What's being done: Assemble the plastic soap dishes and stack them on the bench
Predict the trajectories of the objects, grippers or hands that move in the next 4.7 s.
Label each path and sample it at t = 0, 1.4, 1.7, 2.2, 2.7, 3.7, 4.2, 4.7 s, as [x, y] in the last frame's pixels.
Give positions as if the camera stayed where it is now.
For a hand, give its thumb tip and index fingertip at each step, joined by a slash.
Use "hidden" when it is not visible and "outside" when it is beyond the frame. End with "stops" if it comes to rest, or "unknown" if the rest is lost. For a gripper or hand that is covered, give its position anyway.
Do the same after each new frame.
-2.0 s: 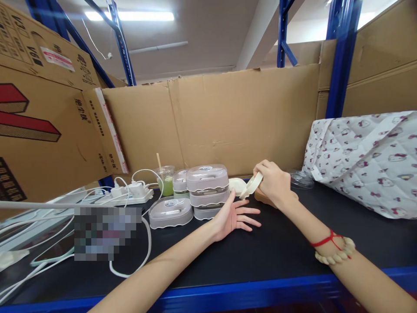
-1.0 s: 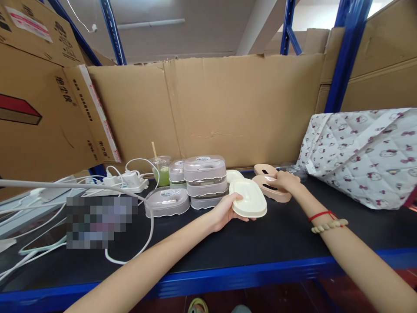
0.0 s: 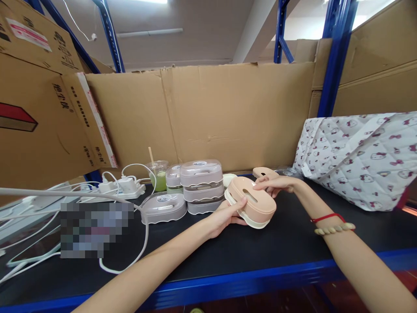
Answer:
cream soap dish tray: [248, 217] [234, 191] [231, 184] [241, 200] [255, 221] [247, 211] [243, 205] [209, 183]
pink slotted soap dish body: [251, 199] [236, 193] [232, 184] [243, 204] [258, 226] [251, 217] [248, 209] [214, 187]
clear lid with sticker: [287, 174] [287, 174] [287, 174] [287, 174] [287, 174] [280, 172] [276, 160] [256, 159]
left hand: [251, 197]/[254, 201] [227, 189]/[222, 175] [222, 179]/[216, 166] [234, 191]/[230, 186] [249, 209]/[248, 206] [241, 193]/[248, 196] [236, 186]/[241, 186] unknown
right hand: [250, 193]/[256, 190] [238, 176]/[228, 169] [234, 179]/[234, 180] [264, 156]/[261, 159] [272, 176]/[286, 171] [274, 174]/[280, 169] [273, 164]/[278, 157] [266, 162]/[271, 155]

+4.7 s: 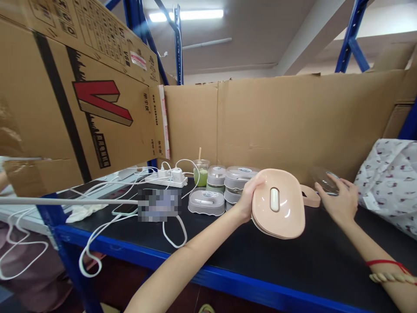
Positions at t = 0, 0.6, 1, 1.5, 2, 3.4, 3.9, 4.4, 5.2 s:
cream soap dish tray: [258, 191] [225, 160] [216, 156] hidden hidden [213, 153] hidden hidden hidden
pink slotted soap dish body: [261, 195] [228, 163] [219, 158] [219, 158] [210, 157] [213, 153] [209, 154] [208, 165] [187, 159]
clear lid with sticker: [326, 182] [309, 170] [232, 105] [187, 126] [190, 145] [200, 137] [201, 146] [161, 135] [154, 143]
right hand: [317, 182]/[323, 174] [316, 178]/[323, 170] [279, 152]/[291, 135] [217, 153]/[209, 145] [198, 166]/[207, 153] [202, 158]/[213, 142] [217, 142]/[217, 139] [208, 164]/[216, 147] [192, 159]/[197, 145]

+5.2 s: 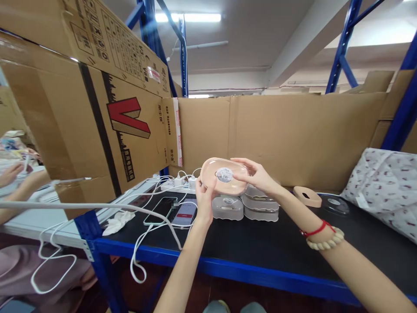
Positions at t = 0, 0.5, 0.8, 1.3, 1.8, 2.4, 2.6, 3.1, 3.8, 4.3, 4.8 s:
cream soap dish tray: hidden hidden [236, 191] [233, 190] [231, 211] [228, 231] [228, 232] [231, 233] [230, 232] [231, 235] hidden
pink slotted soap dish body: [223, 177] [240, 191] [237, 191] [235, 189] [226, 225] [231, 234] [232, 234] [232, 233] [231, 231] [232, 237] [237, 237]
clear lid with sticker: [224, 176] [241, 192] [238, 195] [235, 195] [224, 221] [231, 226] [232, 226] [231, 226] [230, 225] [230, 229] [236, 229]
left hand: [215, 177]/[207, 173] [236, 199]/[215, 180] [235, 194]/[215, 178] [229, 195]/[209, 178] [211, 202]/[209, 202] [231, 253]/[214, 209] [233, 254]/[217, 210] [233, 253]/[213, 208] [233, 248]/[223, 215] [220, 227]/[222, 217] [241, 257]/[238, 221]
right hand: [232, 178]/[229, 163] [241, 185]/[245, 170] [239, 189]/[244, 171] [240, 186]/[245, 171] [228, 243]/[217, 202] [230, 231]/[225, 216] [231, 229]/[226, 218] [230, 242]/[223, 228] [229, 243]/[223, 230] [233, 240]/[229, 227] [238, 230]/[234, 221]

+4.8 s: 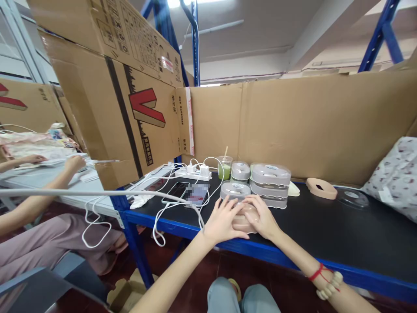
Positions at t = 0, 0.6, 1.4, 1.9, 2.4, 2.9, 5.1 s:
pink slotted soap dish body: [244, 218] [246, 217] [243, 212] [234, 187] [240, 185] [242, 184] [238, 178]
clear lid with sticker: [243, 211] [244, 212] [240, 205] [230, 180] [238, 181] [240, 180] [236, 176]
left hand: [247, 236]/[245, 205] [242, 229]/[242, 204] [227, 221]/[238, 203] [221, 198]/[233, 179] [231, 193]/[239, 177] [241, 194]/[237, 174] [267, 223]/[264, 220]
right hand: [245, 212]/[242, 205] [251, 207]/[246, 200] [252, 207]/[248, 197] [258, 203]/[254, 198] [255, 204]/[252, 202] [248, 209]/[247, 209] unknown

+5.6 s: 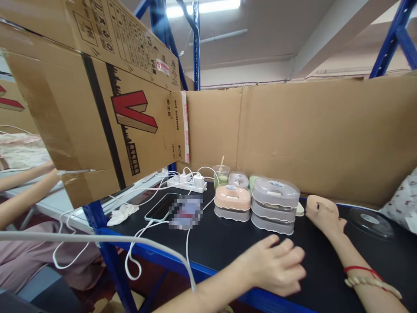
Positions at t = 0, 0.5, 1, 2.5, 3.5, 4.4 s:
pink slotted soap dish body: hidden [329, 204] [311, 171] [243, 172] [243, 171] [263, 180]
cream soap dish tray: [300, 210] hidden hidden hidden [303, 191] [284, 180]
left hand: [299, 279]/[292, 269] [312, 206]/[319, 203] [269, 176]/[260, 167] [234, 164]/[239, 173] [232, 162]/[239, 173] [254, 167]/[257, 170]

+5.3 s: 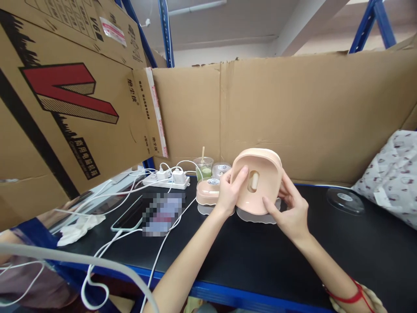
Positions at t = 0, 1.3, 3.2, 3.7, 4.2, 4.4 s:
pink slotted soap dish body: [256, 181] [261, 193] [233, 231] [235, 253] [234, 242] [233, 240]
cream soap dish tray: [254, 181] [259, 192] [231, 227] [232, 248] [231, 237] [232, 237]
clear lid with sticker: [345, 201] [345, 201] [345, 201] [341, 191] [336, 178] [334, 172]
left hand: [252, 167]/[248, 176] [257, 171]/[251, 171] [210, 200]/[215, 197] [218, 225]/[215, 215] [231, 237]/[214, 214] [225, 232]/[213, 217]
right hand: [259, 197]/[278, 165] [271, 197]/[274, 173] [315, 193]/[326, 189] unknown

